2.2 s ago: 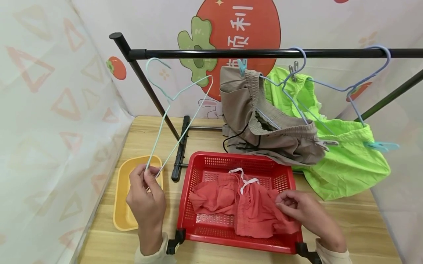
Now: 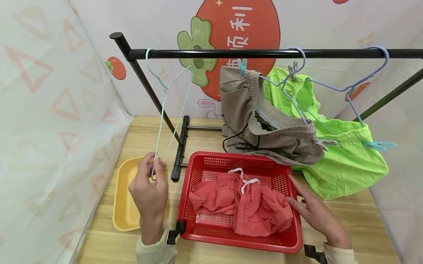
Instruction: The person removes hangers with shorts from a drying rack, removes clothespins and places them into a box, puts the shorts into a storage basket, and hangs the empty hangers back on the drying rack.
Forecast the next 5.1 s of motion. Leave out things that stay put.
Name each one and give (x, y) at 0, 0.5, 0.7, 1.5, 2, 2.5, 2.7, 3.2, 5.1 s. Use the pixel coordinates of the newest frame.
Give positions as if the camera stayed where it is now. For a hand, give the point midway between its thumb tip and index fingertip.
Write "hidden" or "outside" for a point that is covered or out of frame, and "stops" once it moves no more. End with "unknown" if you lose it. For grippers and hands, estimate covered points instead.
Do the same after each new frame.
left hand: (156, 157) (157, 164) (167, 171) (187, 182) stops
right hand: (289, 188) (289, 187) (292, 187) (311, 174) (328, 153) (318, 149) (318, 152) (323, 154) unknown

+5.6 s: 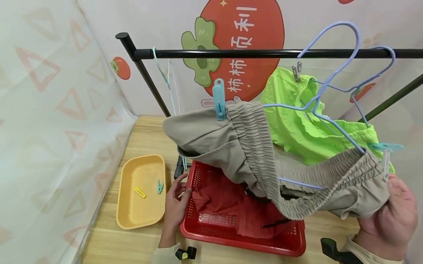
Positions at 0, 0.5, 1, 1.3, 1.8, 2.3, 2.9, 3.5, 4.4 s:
gray shorts with black drawstring: hidden (268, 178) (253, 189) (251, 188) (250, 188) (248, 189) stops
lavender blue wire hanger: hidden (290, 148) (268, 167) (258, 171) (252, 170) (246, 172) (242, 177) stops
turquoise clothespin: hidden (209, 124) (207, 156) (205, 162) (205, 160) (201, 166) (199, 175) (196, 174) (176, 176)
gray clothespin: hidden (364, 170) (336, 177) (326, 176) (320, 177) (313, 175) (310, 175) (309, 175) (313, 175)
left hand: (189, 181) (187, 184) (171, 188) (167, 180) (187, 173) (197, 174) (196, 172) (191, 173) (168, 177)

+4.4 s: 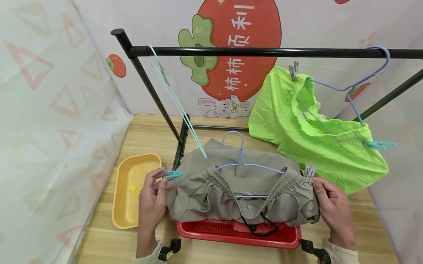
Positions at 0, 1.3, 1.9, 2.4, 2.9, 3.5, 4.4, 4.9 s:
turquoise clothespin: (173, 175) (156, 190) (152, 195) stops
gray clothespin: (309, 174) (309, 174) (309, 174) (309, 173) (313, 174) (314, 173) (311, 172) (300, 176)
left hand: (165, 176) (151, 187) (226, 201) (297, 192) (315, 183) (316, 179) (314, 173) (305, 175)

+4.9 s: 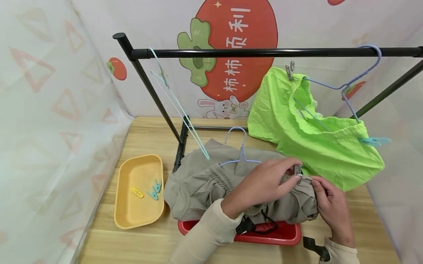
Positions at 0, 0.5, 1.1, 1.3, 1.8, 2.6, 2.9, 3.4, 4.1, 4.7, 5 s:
lavender blue wire hanger: (242, 169) (243, 170) (244, 172) (244, 172) (244, 172) (244, 173) (244, 173) (243, 178) (246, 183) stops
gray clothespin: (297, 172) (250, 179) (161, 183) (145, 187) (141, 191) (145, 195) stops
left hand: (302, 171) (254, 180) (162, 183) (145, 186) (139, 188) (169, 181) (185, 180) (198, 184) (199, 186) stops
right hand: (313, 181) (312, 181) (312, 181) (312, 181) (313, 182) (313, 182) (313, 183) (314, 185) (296, 189) (290, 190) (284, 189)

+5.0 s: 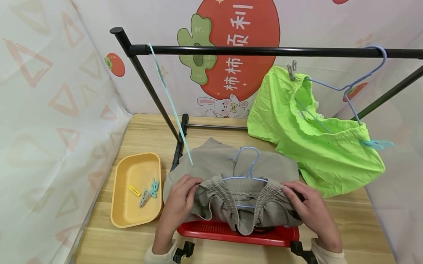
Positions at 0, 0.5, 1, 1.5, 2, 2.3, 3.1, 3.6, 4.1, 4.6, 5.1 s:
lavender blue wire hanger: (248, 186) (248, 186) (261, 184) (270, 180) (264, 183) (260, 185) (255, 184) (243, 179) (234, 177) (230, 176) (228, 176)
left hand: (201, 186) (201, 186) (190, 186) (183, 188) (196, 187) (192, 181) (186, 182) (173, 179) (164, 178) (161, 179) (157, 179)
right hand: (283, 190) (280, 188) (292, 188) (308, 187) (300, 191) (297, 192) (295, 191) (301, 193) (303, 193) stops

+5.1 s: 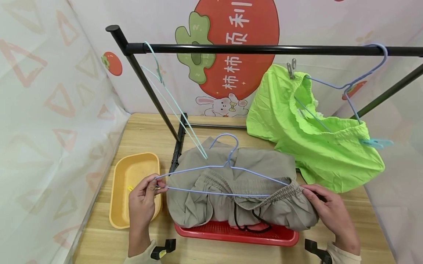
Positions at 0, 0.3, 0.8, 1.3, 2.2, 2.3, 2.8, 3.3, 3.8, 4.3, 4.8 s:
lavender blue wire hanger: (227, 175) (222, 173) (216, 170) (218, 170) (239, 171) (241, 171) (250, 173) (264, 168) (281, 149) (270, 115) (260, 96)
left hand: (156, 180) (153, 180) (147, 180) (150, 179) (172, 178) (174, 178) (182, 182) (180, 182) (182, 182) (182, 190) (181, 192)
right hand: (304, 191) (305, 190) (305, 188) (303, 184) (304, 186) (306, 185) (319, 185) (338, 185) (340, 179) (324, 166) (312, 151)

